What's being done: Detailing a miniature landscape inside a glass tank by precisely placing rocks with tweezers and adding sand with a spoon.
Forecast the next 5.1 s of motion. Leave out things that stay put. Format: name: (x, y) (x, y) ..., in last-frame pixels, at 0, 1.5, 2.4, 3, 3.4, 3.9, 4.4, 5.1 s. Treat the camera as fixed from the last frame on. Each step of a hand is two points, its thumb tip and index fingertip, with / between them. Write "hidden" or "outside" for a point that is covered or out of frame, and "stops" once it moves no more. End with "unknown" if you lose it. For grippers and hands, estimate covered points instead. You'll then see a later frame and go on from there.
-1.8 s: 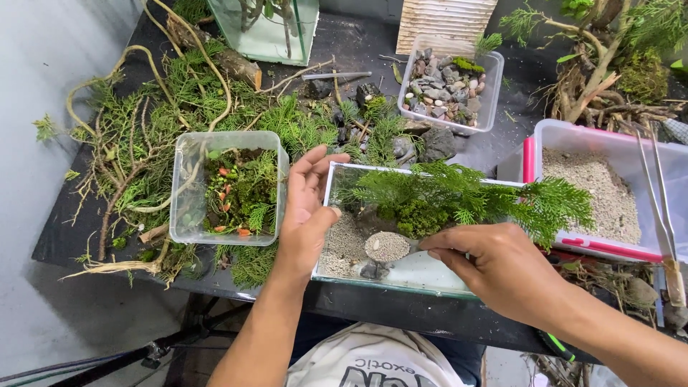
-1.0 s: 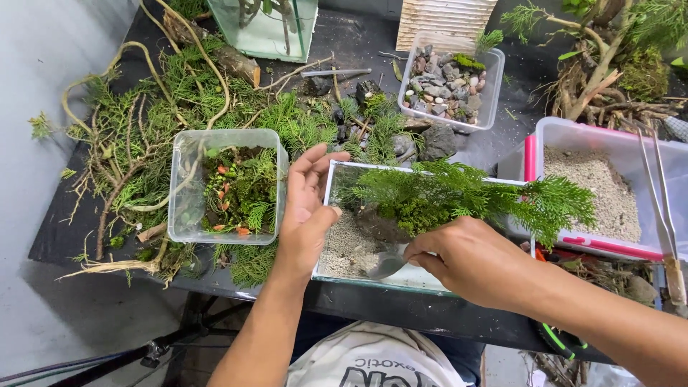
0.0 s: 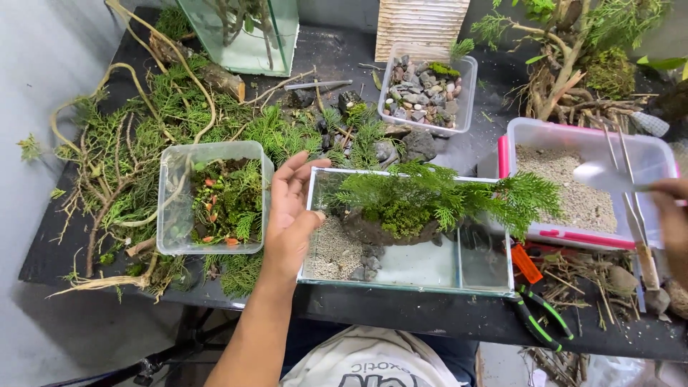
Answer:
metal spoon: (608, 180) (629, 177) (425, 226) (371, 249) (360, 252) (353, 234) (351, 230) (347, 234)
right hand: (657, 192)/(647, 187) (660, 222)/(650, 207) (477, 261)/(470, 248) (405, 261)/(392, 252) (384, 256)/(378, 254) (367, 239)/(361, 243) (362, 238)/(372, 251) (358, 241)/(360, 253)

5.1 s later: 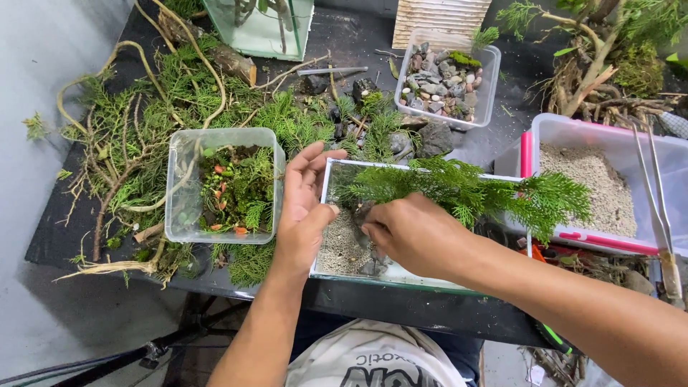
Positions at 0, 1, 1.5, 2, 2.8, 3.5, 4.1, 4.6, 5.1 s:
metal spoon: (361, 230) (353, 237) (343, 243) (340, 249) (341, 233) (342, 221) (337, 248) (337, 243) (345, 221)
right hand: (372, 238)/(374, 250) (366, 230)/(367, 246) (354, 232)/(357, 244) (347, 237)/(354, 249) (362, 231)/(356, 236) (358, 229)/(353, 233) (352, 227)/(346, 236) (351, 222)/(346, 232) (357, 209)/(354, 216)

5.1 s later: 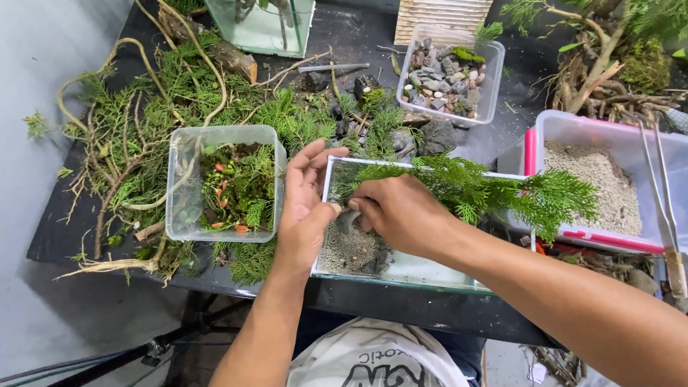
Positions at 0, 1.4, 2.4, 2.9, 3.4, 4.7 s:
metal spoon: (347, 219) (355, 221) (383, 218) (538, 194) (630, 180) (581, 196)
right hand: (359, 206)/(356, 214) (366, 214)/(364, 227) (410, 204)/(393, 201) unknown

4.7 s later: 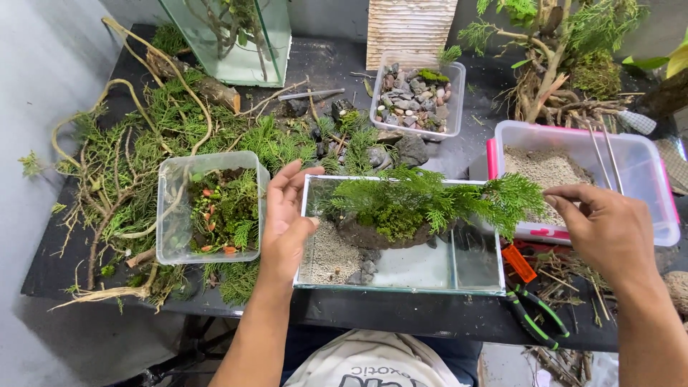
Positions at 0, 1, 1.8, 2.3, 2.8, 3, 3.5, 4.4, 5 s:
metal spoon: (541, 195) (591, 169) (493, 202) (414, 229) (349, 244) (342, 246) (333, 259) (333, 233) (322, 251)
right hand: (551, 200)/(548, 192) (614, 204)/(620, 200) unknown

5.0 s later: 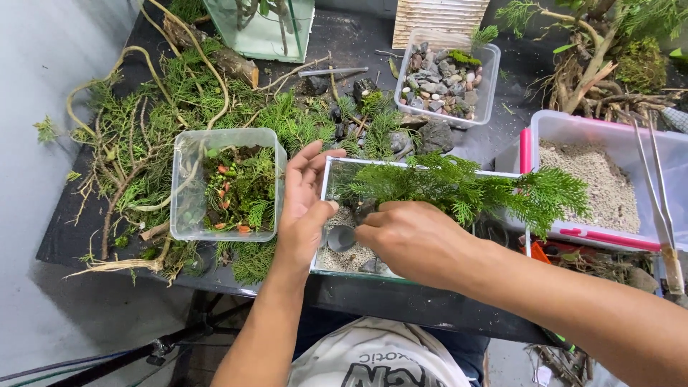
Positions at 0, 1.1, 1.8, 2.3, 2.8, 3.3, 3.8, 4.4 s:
metal spoon: (342, 238) (364, 234) (363, 233) (363, 227) (359, 231) (342, 240) (337, 249) (345, 235)
right hand: (368, 234)/(370, 245) (391, 231)/(391, 244) (388, 237)/(392, 244) (387, 242)/(394, 245) (384, 236)/(389, 241) (371, 229)/(373, 242) (356, 224)/(353, 236) (370, 222)/(365, 234)

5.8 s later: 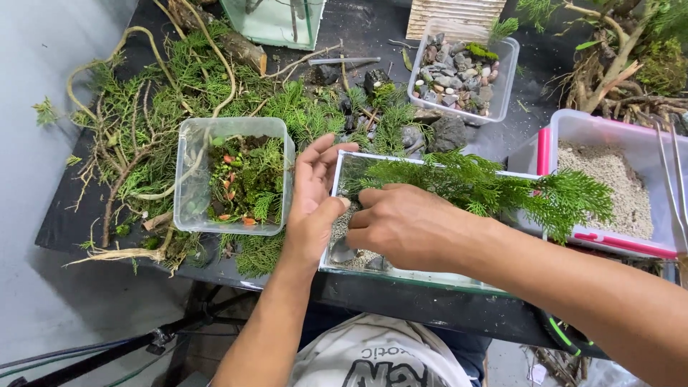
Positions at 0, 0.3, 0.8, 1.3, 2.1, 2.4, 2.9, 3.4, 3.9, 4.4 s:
metal spoon: (343, 250) (346, 245) (354, 234) (362, 224) (369, 232) (376, 236) (361, 227) (360, 227) (361, 219) (361, 211)
right hand: (371, 231)/(371, 246) (369, 229)/(370, 244) (379, 230)/(388, 240) (389, 224)/(399, 230) (392, 233)/(406, 239) (394, 237)/(406, 243) (385, 231)/(392, 241) (393, 225)/(388, 229) (389, 229)/(391, 235) (383, 223)/(387, 230)

